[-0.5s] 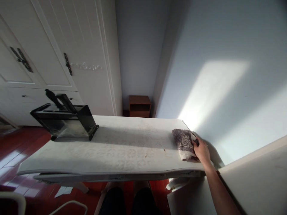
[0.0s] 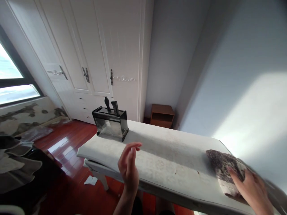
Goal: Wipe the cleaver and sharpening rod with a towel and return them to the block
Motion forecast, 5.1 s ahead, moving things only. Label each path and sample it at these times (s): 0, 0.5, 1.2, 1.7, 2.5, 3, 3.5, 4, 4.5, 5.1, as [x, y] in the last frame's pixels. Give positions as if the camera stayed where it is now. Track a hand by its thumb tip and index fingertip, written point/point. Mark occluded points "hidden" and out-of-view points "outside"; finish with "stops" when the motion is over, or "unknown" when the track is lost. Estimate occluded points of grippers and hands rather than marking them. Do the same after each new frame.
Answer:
brown patterned towel: [227, 171] [210, 167] [188, 161] [189, 162] [188, 161] [189, 162] [189, 161] [188, 161] [188, 162] [203, 176]
black-handled cleaver: [118, 118] [118, 118] [117, 118] [115, 116] [110, 93] [140, 129] [156, 139] [166, 138] [181, 143] [195, 152]
left hand: [130, 152]/[137, 148] [106, 118]/[105, 114] [118, 109]/[117, 109] [116, 103]/[114, 103] [102, 68]/[100, 65] [120, 119]/[119, 113] [133, 136]/[133, 136] [146, 144]/[146, 145] [160, 150]/[159, 149] [182, 170]/[177, 165]

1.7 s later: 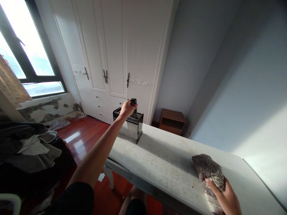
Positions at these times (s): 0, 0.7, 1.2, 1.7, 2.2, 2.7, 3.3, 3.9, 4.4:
brown patterned towel: [209, 176] [209, 175] [209, 176] [208, 175] [208, 175] [207, 176] [227, 195] [220, 186] [210, 157]
black-handled cleaver: [134, 117] [141, 97] [166, 134] [173, 146] [182, 146] [200, 153] [216, 166] [208, 161] [187, 138]
left hand: [137, 105]/[135, 105] [143, 74]/[140, 72] [155, 122]/[151, 116] [151, 139]/[151, 139] [163, 149]/[163, 150] [179, 158]/[177, 156] [204, 184]/[197, 177] [200, 183]/[194, 174] [189, 153]/[181, 155]
right hand: [208, 178]/[215, 174] [208, 177]/[215, 173] [208, 178]/[215, 172] [209, 177]/[217, 171] [209, 178]/[216, 170] [207, 178]/[214, 170] [227, 184]/[221, 178] [219, 177]/[216, 169] [213, 156]/[210, 151]

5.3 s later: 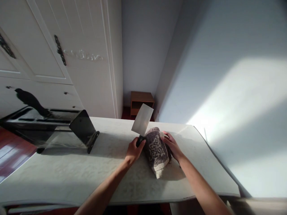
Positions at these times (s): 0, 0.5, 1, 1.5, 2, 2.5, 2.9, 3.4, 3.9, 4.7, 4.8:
brown patterned towel: [157, 150] [159, 150] [162, 140] [158, 145] [158, 142] [163, 138] [162, 137] [157, 142] [157, 142] [163, 140] [164, 140]
black-handled cleaver: [142, 122] [142, 123] [146, 123] [145, 122] [150, 122] [146, 126] [148, 127] [148, 124] [148, 124] [148, 133] [149, 135]
left hand: [145, 140]/[142, 144] [144, 141]/[141, 144] [145, 145]/[140, 147] [141, 148]/[142, 146] [141, 148]/[142, 146] [144, 148]/[141, 149] [145, 147]/[141, 149] [145, 148]/[143, 145] [146, 147]/[143, 145] [142, 152]/[137, 153] [143, 153]/[137, 154]
right hand: [163, 138]/[161, 133] [164, 136]/[164, 135] [166, 132]/[167, 131] [144, 151]/[141, 142] [145, 145]/[143, 134] [153, 136]/[155, 125] [154, 133]/[157, 125] [148, 138]/[146, 134] [149, 136]/[148, 133] [162, 131]/[162, 130] [164, 131]/[163, 131]

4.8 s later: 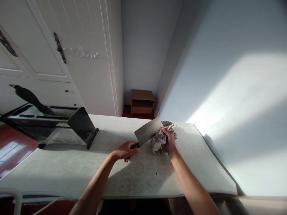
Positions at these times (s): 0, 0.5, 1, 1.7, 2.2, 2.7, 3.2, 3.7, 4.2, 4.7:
brown patterned towel: [162, 137] [163, 138] [163, 137] [164, 135] [160, 138] [156, 143] [155, 143] [156, 144] [157, 147] [159, 145]
black-handled cleaver: [147, 133] [147, 134] [144, 136] [144, 132] [141, 123] [142, 123] [145, 123] [147, 125] [149, 132] [153, 133]
left hand: [140, 150]/[135, 151] [140, 151]/[135, 151] [137, 152]/[135, 152] [139, 147]/[134, 149] [139, 141]/[136, 143] [140, 142]/[138, 138] [140, 144]/[140, 139] [141, 145]/[141, 138] [140, 146]/[141, 138] [139, 148]/[141, 142]

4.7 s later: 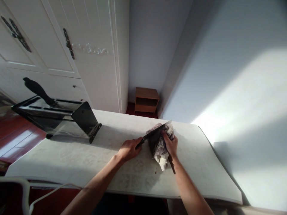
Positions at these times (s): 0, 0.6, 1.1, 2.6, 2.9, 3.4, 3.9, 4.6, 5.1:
brown patterned towel: [160, 144] [166, 141] [158, 143] [172, 132] [172, 131] [174, 130] [163, 136] [150, 145] [152, 144]
black-handled cleaver: [154, 132] [155, 132] [156, 131] [156, 133] [156, 135] [156, 136] [153, 132] [150, 130] [146, 126]
left hand: [140, 146]/[142, 140] [140, 146]/[143, 143] [145, 150]/[144, 149] [142, 147]/[142, 146] [139, 144]/[141, 140] [136, 142]/[137, 139] [135, 141]/[134, 140] [136, 141]/[134, 141] [136, 138]/[132, 139]
right hand: [162, 131]/[162, 133] [172, 128]/[170, 130] [164, 131]/[160, 133] [186, 129]/[178, 123] [186, 129]/[178, 124] [182, 127]/[173, 122] [173, 128]/[166, 124] [162, 131]/[149, 132] [164, 130]/[151, 131]

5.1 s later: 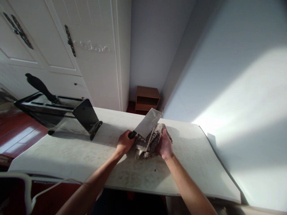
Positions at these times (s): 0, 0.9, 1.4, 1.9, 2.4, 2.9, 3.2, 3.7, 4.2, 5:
brown patterned towel: [152, 143] [160, 135] [159, 138] [155, 141] [155, 142] [161, 140] [167, 138] [175, 135] [171, 136] [155, 142]
black-handled cleaver: [146, 125] [146, 124] [146, 122] [146, 121] [149, 124] [152, 128] [153, 130] [153, 132] [146, 121] [153, 123]
right hand: [164, 129]/[151, 129] [169, 130]/[166, 128] [163, 131]/[160, 130] [151, 140]/[152, 136] [153, 140]/[153, 136] [162, 134]/[163, 130] unknown

